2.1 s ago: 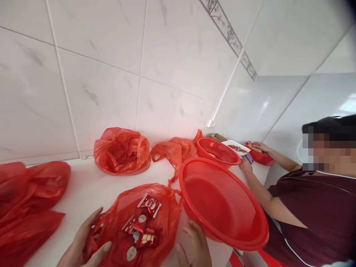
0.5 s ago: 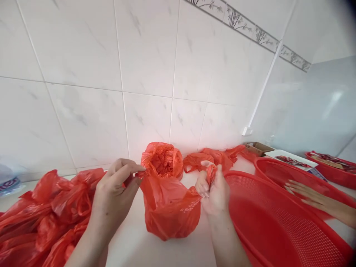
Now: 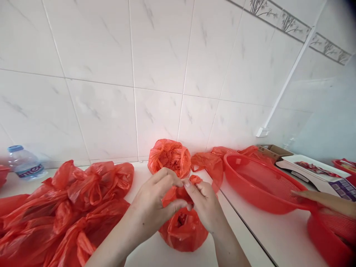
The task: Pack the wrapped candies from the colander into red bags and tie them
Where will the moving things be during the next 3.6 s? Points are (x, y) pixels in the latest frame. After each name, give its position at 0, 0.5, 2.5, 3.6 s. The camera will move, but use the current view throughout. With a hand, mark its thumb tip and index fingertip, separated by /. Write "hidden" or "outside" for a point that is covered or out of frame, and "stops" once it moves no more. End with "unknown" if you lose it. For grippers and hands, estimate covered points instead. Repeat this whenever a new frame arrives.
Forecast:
red plastic bag: (208, 165) (208, 165) (208, 165) (214, 177)
left hand: (184, 200)/(186, 190) (173, 187)/(176, 195) unknown
right hand: (185, 180)/(181, 199) (193, 190)/(178, 198) (200, 186)/(198, 182) (203, 194)/(201, 192)

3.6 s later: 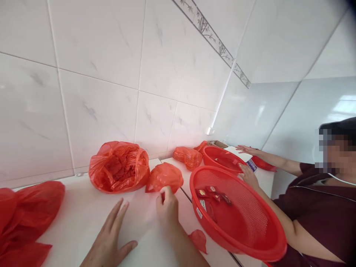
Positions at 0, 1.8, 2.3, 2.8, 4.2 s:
red plastic bag: (165, 179) hidden hidden (131, 266) (129, 258)
left hand: (129, 233)/(127, 203) (101, 213)/(101, 203) unknown

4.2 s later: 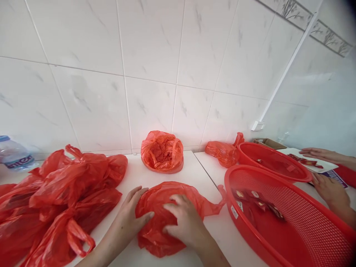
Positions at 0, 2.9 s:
handful of wrapped candies: (257, 204) (245, 197)
right hand: (167, 224)/(165, 206) (248, 206)/(240, 192)

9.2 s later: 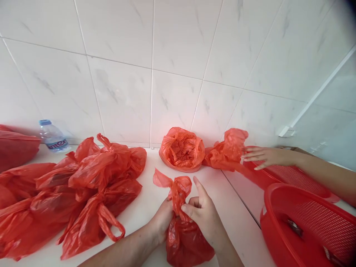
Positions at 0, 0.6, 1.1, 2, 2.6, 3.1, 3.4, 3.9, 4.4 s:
red plastic bag: (188, 236) (188, 236) (189, 230) (194, 233) (202, 230) (201, 230) (180, 237) (130, 195) (90, 161)
left hand: (189, 202)/(183, 208) (189, 197)/(191, 198) (183, 192)/(184, 191) (187, 203)/(190, 201) outside (208, 262)/(206, 212) (175, 217)/(188, 220) unknown
right hand: (182, 204)/(192, 180) (190, 194)/(188, 199) (192, 198)/(191, 191) (202, 201)/(198, 192) (208, 193)/(208, 190) (207, 189)/(205, 190) (205, 192)/(204, 193) (206, 189)/(204, 189) (206, 185)/(206, 176)

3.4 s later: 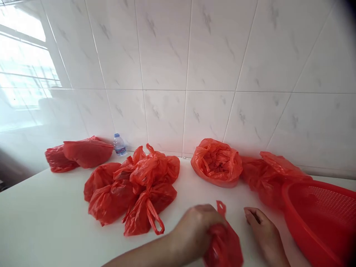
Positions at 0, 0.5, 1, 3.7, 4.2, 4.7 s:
red plastic bag: (222, 245) (176, 194) (149, 163) (149, 163) (149, 163) hidden
empty red plastic bag: (281, 165) (281, 165) (281, 165) hidden outside (252, 248)
right hand: (247, 212)/(246, 213) (248, 209)/(246, 208) (247, 204)/(248, 193) unknown

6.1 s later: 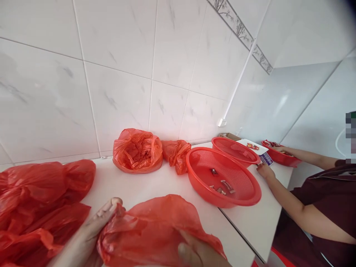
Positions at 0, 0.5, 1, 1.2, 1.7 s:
empty red plastic bag: (159, 231) (155, 228) (156, 244) (156, 247) (160, 238)

